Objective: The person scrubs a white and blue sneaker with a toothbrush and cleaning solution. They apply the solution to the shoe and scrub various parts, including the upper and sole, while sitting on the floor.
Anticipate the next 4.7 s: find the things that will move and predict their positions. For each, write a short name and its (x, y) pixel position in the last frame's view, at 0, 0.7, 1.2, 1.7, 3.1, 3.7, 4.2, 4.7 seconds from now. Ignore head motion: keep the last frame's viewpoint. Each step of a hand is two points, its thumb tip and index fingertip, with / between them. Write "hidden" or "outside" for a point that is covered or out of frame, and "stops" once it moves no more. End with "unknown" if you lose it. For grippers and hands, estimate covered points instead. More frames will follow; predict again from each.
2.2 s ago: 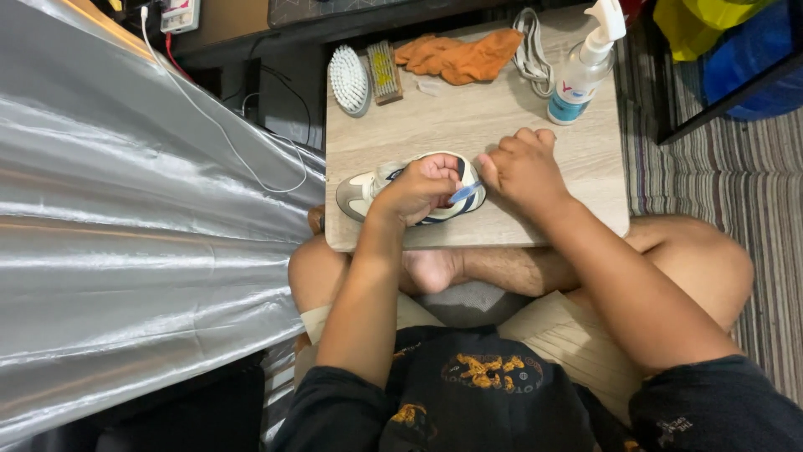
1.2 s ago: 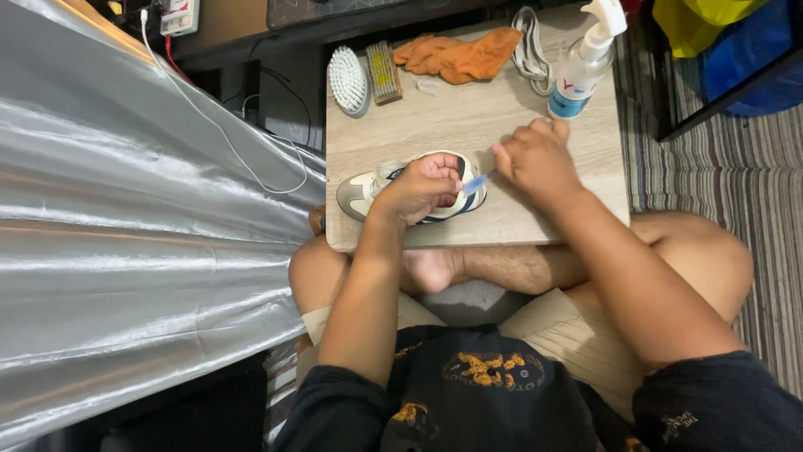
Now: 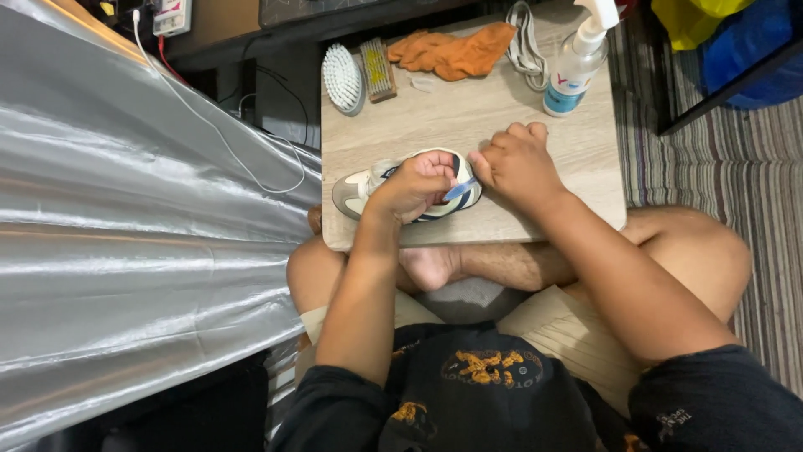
white and navy sneaker: (405, 188) (405, 188) (404, 187) (405, 188) (406, 186) (406, 186) (387, 135) (397, 161)
blue toothbrush: (486, 176) (501, 160) (497, 164) (493, 163) (496, 161) (510, 160) (497, 143) (457, 195)
left hand: (455, 187)/(458, 169) (457, 187)/(458, 168) (456, 186)/(458, 168) (455, 186)/(458, 166) (456, 185)/(459, 167) (459, 178)/(460, 165) (380, 114)/(374, 102) (394, 158)/(382, 127)
right hand: (473, 154)/(492, 167) (493, 148)/(510, 158) (487, 148)/(505, 161) (483, 148)/(502, 161) (487, 144)/(506, 159) (500, 142)/(519, 159) (502, 150)/(496, 160) (468, 214)/(456, 171)

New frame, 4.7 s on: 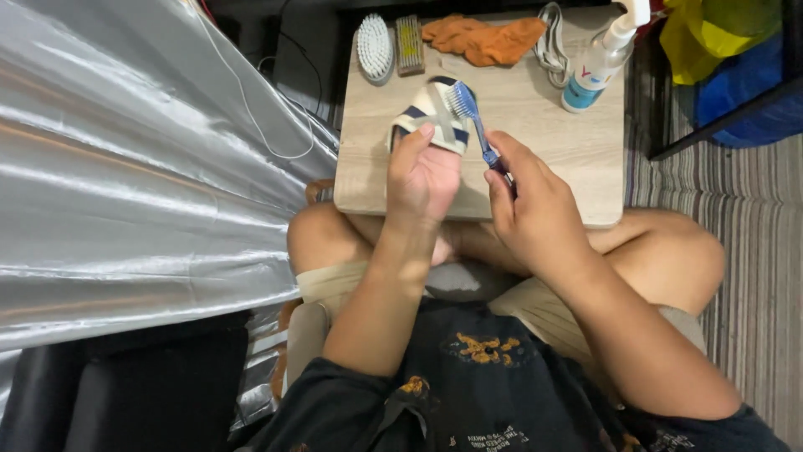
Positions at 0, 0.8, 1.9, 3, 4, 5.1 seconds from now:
white and navy sneaker: (430, 119) (405, 154) (405, 172) (399, 161) (400, 160) (393, 158)
blue toothbrush: (488, 151) (489, 203) (486, 209) (475, 216) (487, 206) (471, 212)
left hand: (428, 116)/(422, 85) (466, 151)/(455, 146) (460, 184)/(443, 180) (440, 168)/(437, 162) (441, 169)/(438, 163) (436, 157)/(440, 156)
right hand: (495, 171)/(491, 128) (490, 221)/(484, 192) (481, 227)/(484, 202) (481, 233)/(475, 208) (498, 228)/(483, 201) (473, 230)/(471, 203)

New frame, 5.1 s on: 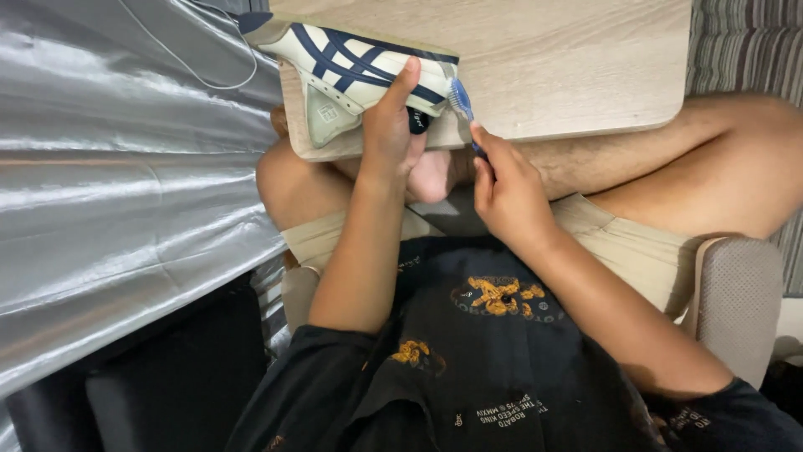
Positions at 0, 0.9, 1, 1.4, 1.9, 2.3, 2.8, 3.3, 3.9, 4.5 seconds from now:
white and navy sneaker: (355, 73) (356, 69) (354, 69) (352, 67) (355, 66) (358, 50) (359, 50) (357, 46) (367, 15) (359, 13)
blue toothbrush: (476, 133) (467, 106) (474, 125) (467, 106) (471, 101) (474, 57) (474, 60) hidden hidden hidden
left hand: (415, 59)/(421, 54) (416, 57)/(419, 48) (416, 57)/(419, 47) (416, 58)/(421, 55) (417, 69)/(409, 45) (418, 40)/(413, 17) (421, 41)/(415, 16) (428, 29)/(412, 16) (440, 4)/outside outside
right hand: (480, 156)/(473, 119) (479, 138)/(469, 96) (481, 154)/(473, 113) (479, 140)/(467, 99) (482, 135)/(468, 99) (482, 93)/(471, 54) (478, 91)/(472, 48) (515, 82)/(513, 63) (422, 157)/(412, 158) (435, 141)/(423, 151)

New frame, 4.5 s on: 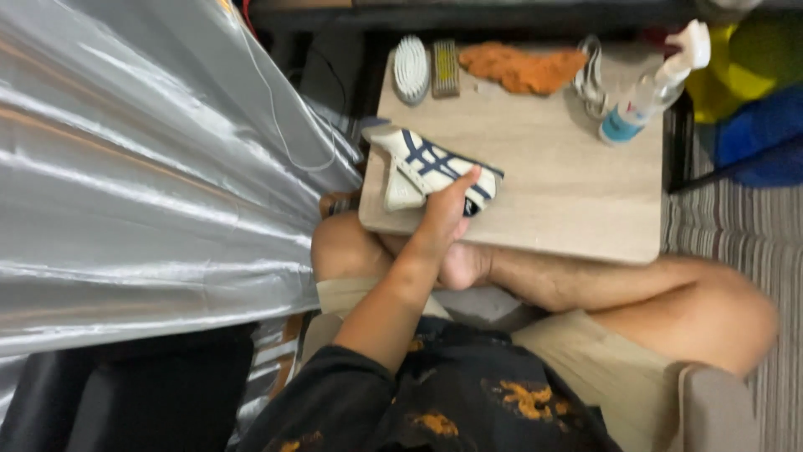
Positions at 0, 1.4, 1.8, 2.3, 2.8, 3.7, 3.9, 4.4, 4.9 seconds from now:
white and navy sneaker: (432, 164) (429, 176) (429, 173) (428, 175) (428, 174) (409, 177) (412, 180) (390, 175) (381, 185)
blue toothbrush: hidden (547, 225) (509, 208) (506, 229) (504, 229) (484, 212) (501, 212) (508, 241) (488, 247)
left hand: (482, 168)/(474, 158) (477, 180)/(470, 168) (476, 180)/(474, 166) (469, 179)/(469, 165) (467, 181)/(471, 167) (413, 156)/(432, 147) (428, 164)/(438, 157) (407, 154)/(412, 150) (407, 168)/(404, 166)
right hand: (459, 262)/(448, 267) (561, 240)/(548, 219) (514, 228)/(509, 200) (507, 252)/(506, 217) (505, 260)/(504, 221) (493, 250)/(484, 209) (509, 250)/(499, 209) (513, 275)/(500, 243) (498, 277)/(482, 245)

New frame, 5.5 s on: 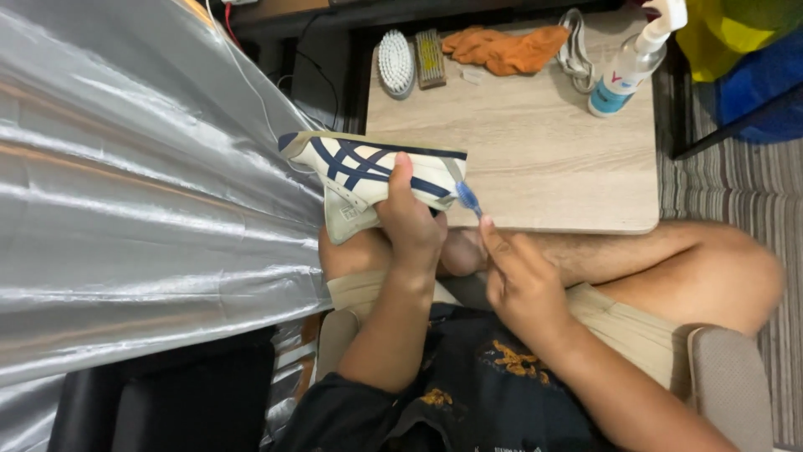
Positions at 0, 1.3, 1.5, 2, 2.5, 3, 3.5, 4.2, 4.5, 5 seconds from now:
white and navy sneaker: (374, 173) (353, 174) (373, 180) (378, 178) (369, 176) (363, 175) (355, 175) (365, 170) (372, 174) (379, 169)
blue toothbrush: (484, 223) (477, 218) (475, 188) (477, 197) (483, 217) (483, 222) (483, 213) (485, 212) (484, 187) (486, 182)
left hand: (394, 156)/(386, 151) (368, 160)/(359, 144) (396, 165)/(376, 150) (396, 163)/(376, 146) (382, 157)/(378, 147) (383, 155)/(373, 146) (375, 155)/(372, 152) (386, 161)/(371, 146) (398, 161)/(376, 144) (398, 157)/(380, 144)
right hand: (498, 251)/(481, 222) (487, 242)/(471, 214) (488, 215)/(472, 185) (489, 224)/(472, 195) (492, 241)/(477, 214) (492, 245)/(477, 216) (493, 237)/(481, 208) (491, 236)/(477, 209) (493, 216)/(479, 186) (495, 204)/(482, 174)

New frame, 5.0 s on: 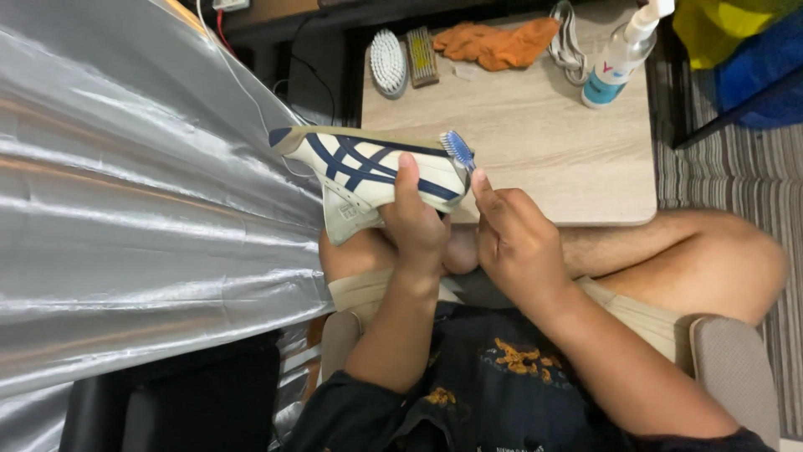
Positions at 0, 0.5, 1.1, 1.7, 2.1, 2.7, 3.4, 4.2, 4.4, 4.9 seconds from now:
white and navy sneaker: (373, 171) (380, 172) (380, 174) (382, 178) (372, 179) (379, 181) (374, 182) (365, 181) (385, 182) (382, 183)
blue toothbrush: (478, 180) (476, 179) (481, 177) (479, 178) (476, 191) (481, 183) (472, 189) (482, 206) (479, 174) (468, 187)
left hand: (391, 158)/(374, 145) (397, 146)/(393, 147) (396, 151)/(383, 149) (409, 156)/(393, 153) (389, 158)/(381, 154) (399, 162)/(394, 157) (391, 163)/(391, 159) (372, 153)/(378, 156) (397, 155)/(396, 158) (391, 157)/(395, 160)
right hand: (489, 201)/(474, 172) (489, 208)/(473, 178) (492, 205)/(476, 175) (490, 207)/(474, 176) (485, 217)/(470, 187) (492, 210)/(475, 181) (485, 215)/(468, 186) (493, 229)/(475, 199) (494, 202)/(476, 173) (485, 214)/(464, 184)

